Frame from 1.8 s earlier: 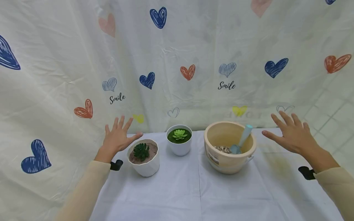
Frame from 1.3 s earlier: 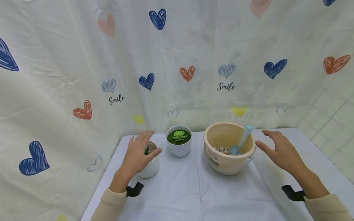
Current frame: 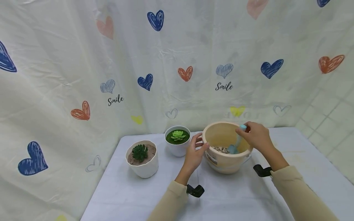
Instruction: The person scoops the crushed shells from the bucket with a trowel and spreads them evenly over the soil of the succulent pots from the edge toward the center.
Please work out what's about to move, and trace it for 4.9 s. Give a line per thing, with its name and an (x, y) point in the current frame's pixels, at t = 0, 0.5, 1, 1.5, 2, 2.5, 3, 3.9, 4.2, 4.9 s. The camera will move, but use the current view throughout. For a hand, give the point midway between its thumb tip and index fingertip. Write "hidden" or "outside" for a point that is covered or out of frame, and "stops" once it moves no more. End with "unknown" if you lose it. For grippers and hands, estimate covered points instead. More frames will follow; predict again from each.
light blue trowel: (237, 141) (234, 141) (234, 141) (234, 141) (231, 140) (230, 140) (230, 138) (234, 133) stops
right hand: (245, 130) (242, 135) (241, 133) (240, 132) (239, 130) (238, 131) (242, 127) (253, 124) stops

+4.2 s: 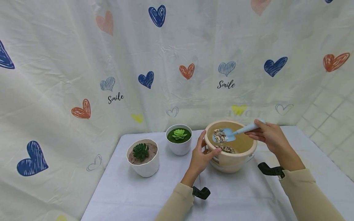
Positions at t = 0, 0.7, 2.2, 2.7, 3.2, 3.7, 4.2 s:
light blue trowel: (237, 132) (237, 132) (204, 123) (189, 127) (177, 132) (171, 137) (170, 136)
left hand: (217, 139) (217, 139) (144, 141) (139, 148) (141, 152) stops
right hand: (257, 123) (258, 122) (225, 111) (208, 116) (193, 120) (186, 124) (184, 124)

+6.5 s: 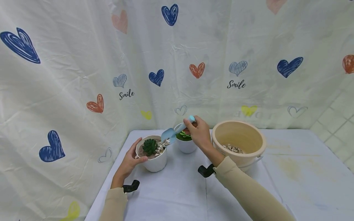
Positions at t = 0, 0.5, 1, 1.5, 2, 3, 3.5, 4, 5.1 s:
light blue trowel: (176, 132) (176, 131) (176, 131) (175, 131) (174, 132) (190, 127) (237, 122) (247, 133) (237, 137)
left hand: (149, 148) (148, 148) (148, 148) (151, 148) (150, 148) (149, 148) (158, 137) (205, 141) (222, 137)
right hand: (190, 122) (190, 121) (190, 122) (188, 123) (187, 124) (208, 119) (262, 116) (262, 125) (245, 128)

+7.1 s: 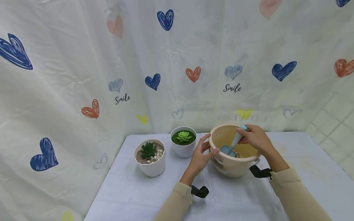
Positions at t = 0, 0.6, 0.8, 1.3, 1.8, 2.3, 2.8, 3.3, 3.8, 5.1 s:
light blue trowel: (233, 145) (233, 143) (233, 142) (236, 140) (240, 138) (241, 136) (242, 135) (242, 135) (243, 132) (199, 131)
left hand: (219, 141) (219, 142) (219, 141) (219, 141) (219, 141) (219, 141) (219, 141) (219, 141) (219, 145) (152, 147)
right hand: (242, 131) (246, 127) (247, 127) (252, 126) (261, 125) (263, 125) (266, 126) (267, 125) (268, 123) (220, 120)

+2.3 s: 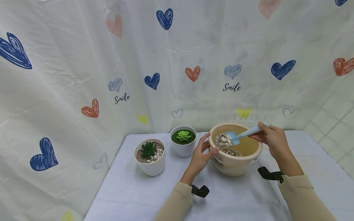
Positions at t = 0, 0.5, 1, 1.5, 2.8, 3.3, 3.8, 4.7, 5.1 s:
light blue trowel: (241, 135) (242, 134) (242, 134) (242, 131) (199, 130) (187, 133) (182, 134) (180, 137) (178, 137)
left hand: (219, 140) (219, 140) (219, 140) (218, 144) (152, 147) (151, 150) (151, 152) stops
right hand: (262, 124) (266, 125) (266, 124) (267, 122) (220, 119) (206, 121) (200, 123) (194, 125) (193, 124)

